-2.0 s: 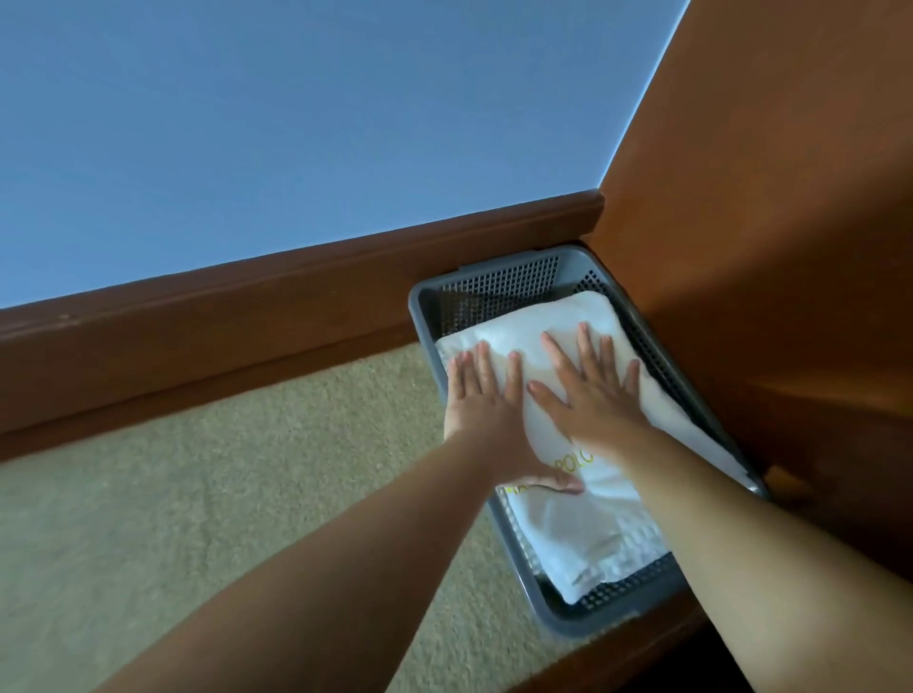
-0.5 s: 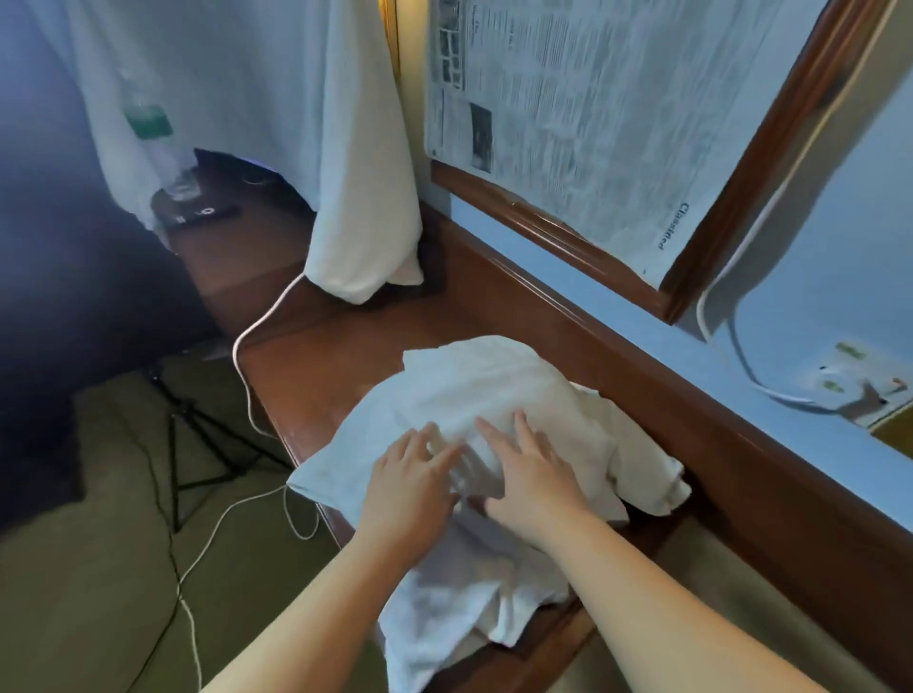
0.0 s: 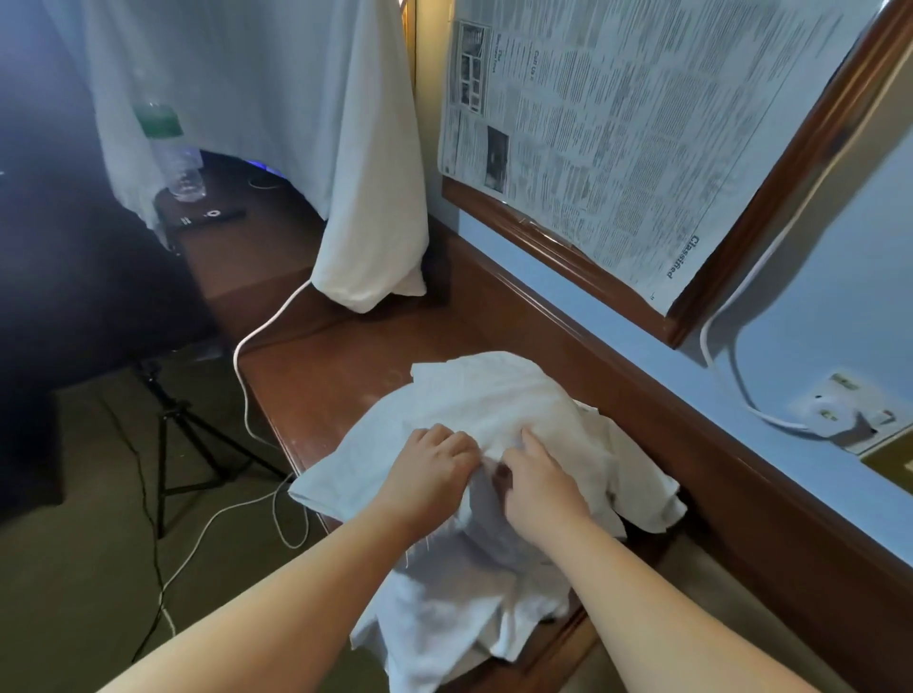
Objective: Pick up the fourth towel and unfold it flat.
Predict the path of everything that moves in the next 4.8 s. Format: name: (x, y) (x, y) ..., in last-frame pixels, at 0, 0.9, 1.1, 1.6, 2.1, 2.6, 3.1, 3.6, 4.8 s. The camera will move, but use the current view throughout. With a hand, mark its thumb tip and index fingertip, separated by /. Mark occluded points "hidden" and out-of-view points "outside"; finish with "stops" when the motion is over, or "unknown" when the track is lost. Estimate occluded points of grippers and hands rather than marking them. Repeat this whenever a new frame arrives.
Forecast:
white towel with gold lettering: (471, 514) (859, 447) outside hidden hidden hidden hidden hidden hidden
left hand: (458, 469)/(472, 464) (883, 213)/(802, 270) unknown
right hand: (505, 473)/(502, 474) outside outside unknown

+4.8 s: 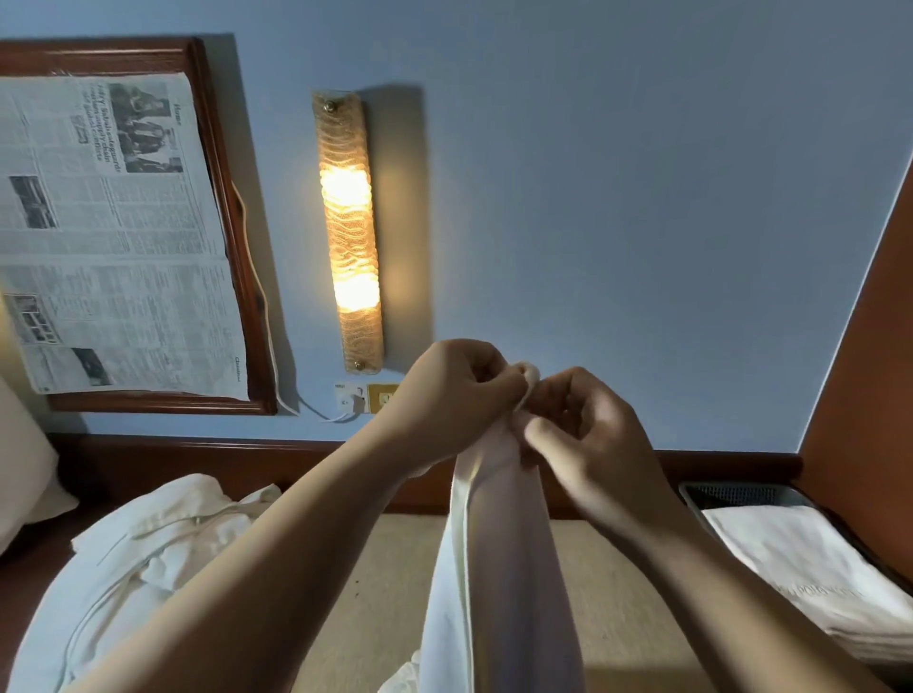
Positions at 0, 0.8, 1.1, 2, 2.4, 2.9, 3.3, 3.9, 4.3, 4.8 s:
white towel with gold lettering: (502, 572) (506, 540) (456, 493) (460, 532) (461, 561) (379, 577) (392, 586) (385, 653) (407, 682) (389, 594)
left hand: (521, 370)/(497, 407) (405, 432)/(411, 444) (329, 302)/(336, 316) (349, 342)/(350, 320) (409, 315)/(412, 328) (267, 264)/(276, 264) (151, 320)/(157, 330) (210, 351)/(221, 353) (302, 345)/(322, 349) (373, 389)/(344, 372)
right hand: (512, 409)/(529, 416) (642, 279)/(604, 269) (613, 313)/(637, 331) (445, 264)/(455, 280) (440, 330)/(474, 337) (640, 453)/(651, 475) (696, 497)/(713, 523) (662, 395)/(653, 418) (538, 371)/(520, 351) (427, 366)/(431, 366)

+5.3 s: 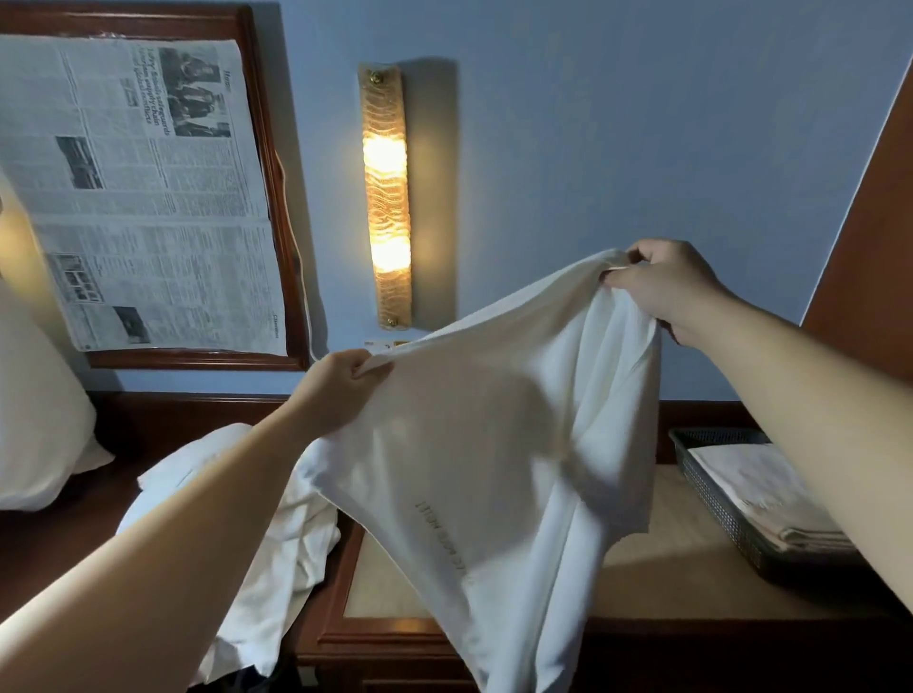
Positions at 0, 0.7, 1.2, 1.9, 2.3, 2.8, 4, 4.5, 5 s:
white towel with gold lettering: (514, 464) (521, 468) (502, 513) (501, 499) (505, 464) (501, 452) (493, 462) (515, 440) (514, 457)
left hand: (388, 367)/(357, 390) (404, 321)/(381, 348) (442, 321)/(431, 345) (455, 328)/(468, 336) (548, 322)/(501, 295) (459, 274)/(457, 279) (425, 294)/(426, 298) (504, 279)/(494, 296) (522, 350)/(504, 325)
right hand: (605, 275)/(611, 276) (634, 328)/(646, 328) (610, 445)/(605, 442) (543, 364)/(534, 372) (523, 297)/(541, 309) (566, 321)/(571, 328) (567, 354)/(589, 363) (520, 278)/(533, 279) (543, 315)/(557, 330)

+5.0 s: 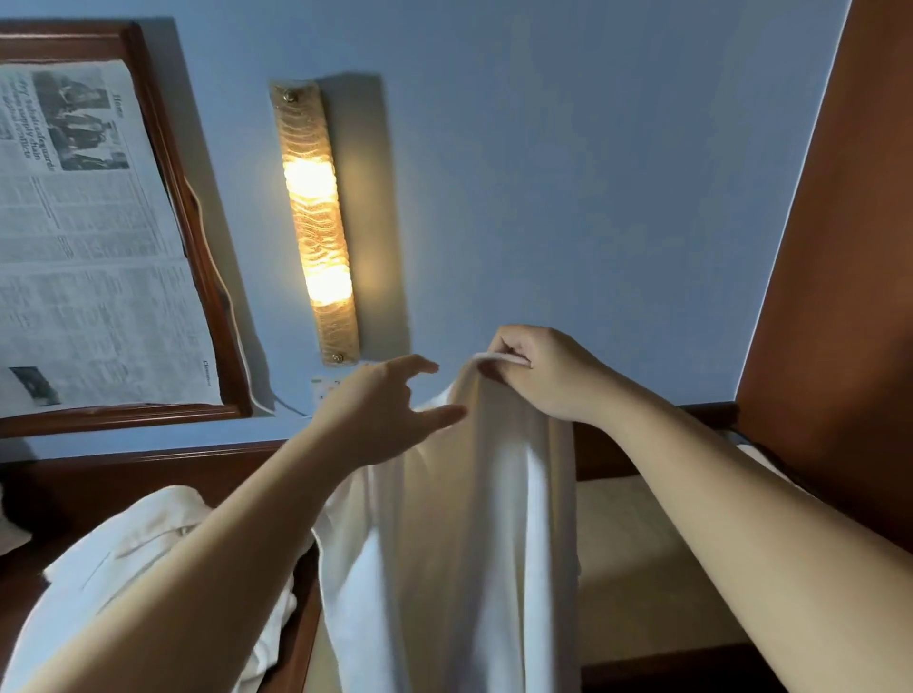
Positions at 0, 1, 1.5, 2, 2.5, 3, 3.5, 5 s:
white towel with gold lettering: (459, 536) (502, 530) (526, 559) (513, 542) (525, 573) (527, 561) (532, 541) (516, 538)
left hand: (461, 404)/(440, 372) (431, 382)/(420, 399) (509, 421)/(481, 442) (460, 423)/(460, 443) (504, 447)/(498, 438) (516, 451)/(492, 406) (502, 413)/(477, 363) (496, 450)/(480, 394)
right hand: (482, 360)/(500, 376) (517, 383)/(543, 377) (526, 415)/(551, 411) (569, 436)/(601, 456) (517, 446)/(508, 438) (527, 425)/(515, 414) (528, 408)/(526, 398) (500, 431)/(503, 433)

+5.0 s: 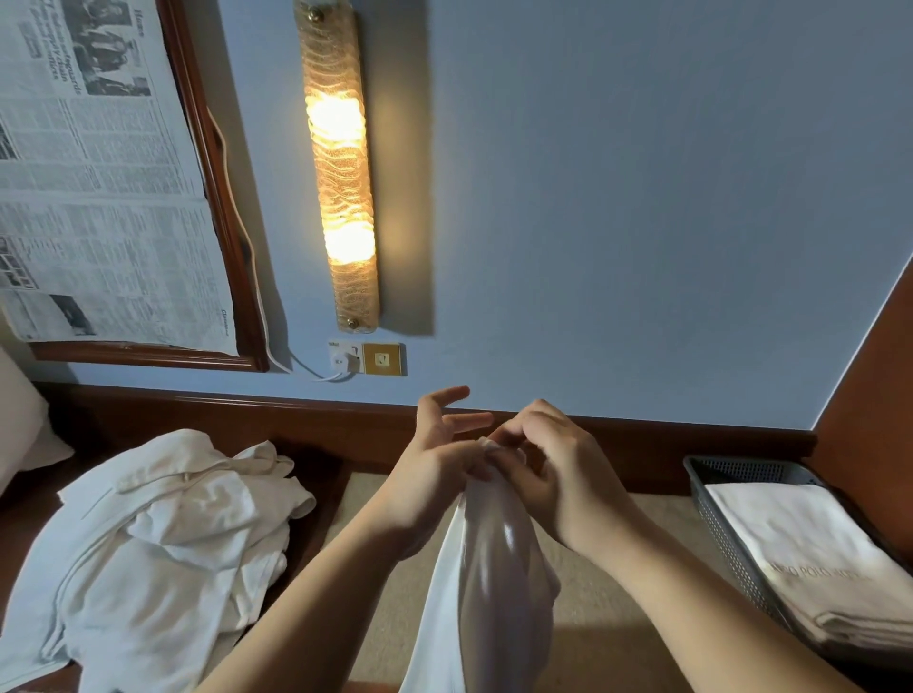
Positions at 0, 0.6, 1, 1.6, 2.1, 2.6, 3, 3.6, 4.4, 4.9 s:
white towel with gold lettering: (485, 586) (506, 577) (470, 581) (266, 602) (228, 683) outside outside outside outside outside
left hand: (479, 470)/(475, 394) (483, 472)/(477, 503) (426, 457)/(411, 498) (350, 391)/(324, 422) (323, 439)/(280, 466) (411, 669)/outside (418, 613)/(416, 591) (377, 539)/(394, 558) (385, 636)/(360, 632) (387, 661)/(374, 645)
right hand: (489, 445)/(494, 448) (501, 406)/(500, 408) (517, 421)/(507, 386) (332, 412)/(382, 392) (336, 466)/(376, 501) (586, 537)/(527, 594) (643, 624)/(600, 553) (765, 545)/(751, 560) (769, 643)/(665, 627) outside

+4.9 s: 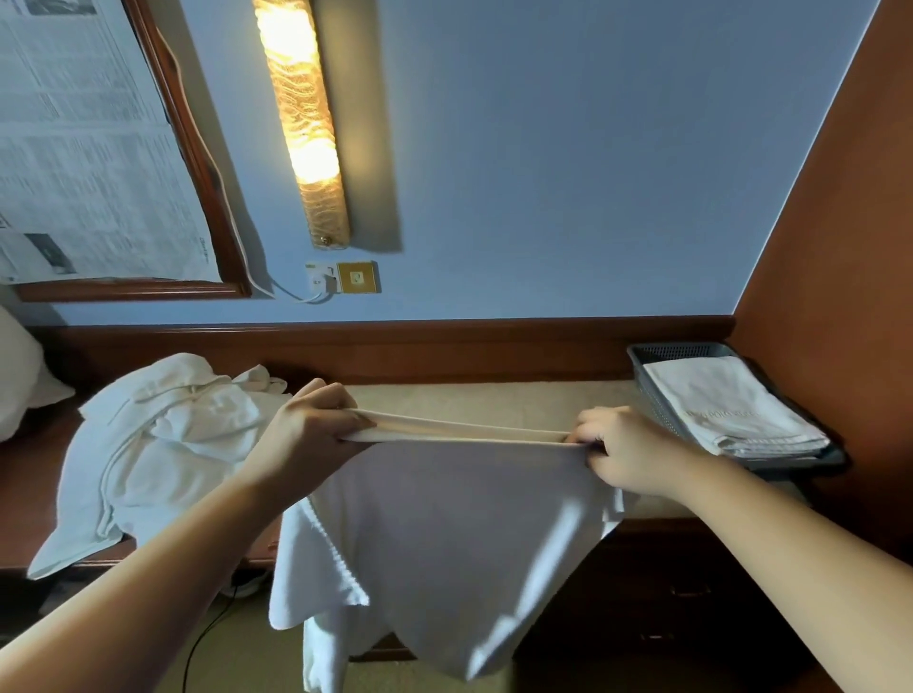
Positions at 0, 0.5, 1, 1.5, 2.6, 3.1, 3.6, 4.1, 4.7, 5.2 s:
white towel with gold lettering: (442, 536) (458, 531) (452, 520) (442, 526) (481, 531) (479, 519) (447, 542) (465, 583) (478, 540) (465, 489)
left hand: (382, 432)/(372, 430) (338, 461)/(346, 463) (320, 442)/(327, 450) (335, 416)/(327, 430) (373, 475)/(344, 491) (318, 480)/(332, 482) (341, 469)/(323, 468) (325, 487)/(298, 483) (330, 451)/(332, 457) (373, 428)/(366, 434)
right hand: (598, 454)/(577, 463) (611, 428)/(578, 449) (625, 401)/(598, 403) (616, 430)/(608, 431) (617, 362)/(616, 376) (643, 398)/(623, 398) (633, 424)/(619, 434) (593, 473)/(632, 479) (563, 446)/(581, 446) (542, 422)/(565, 427)

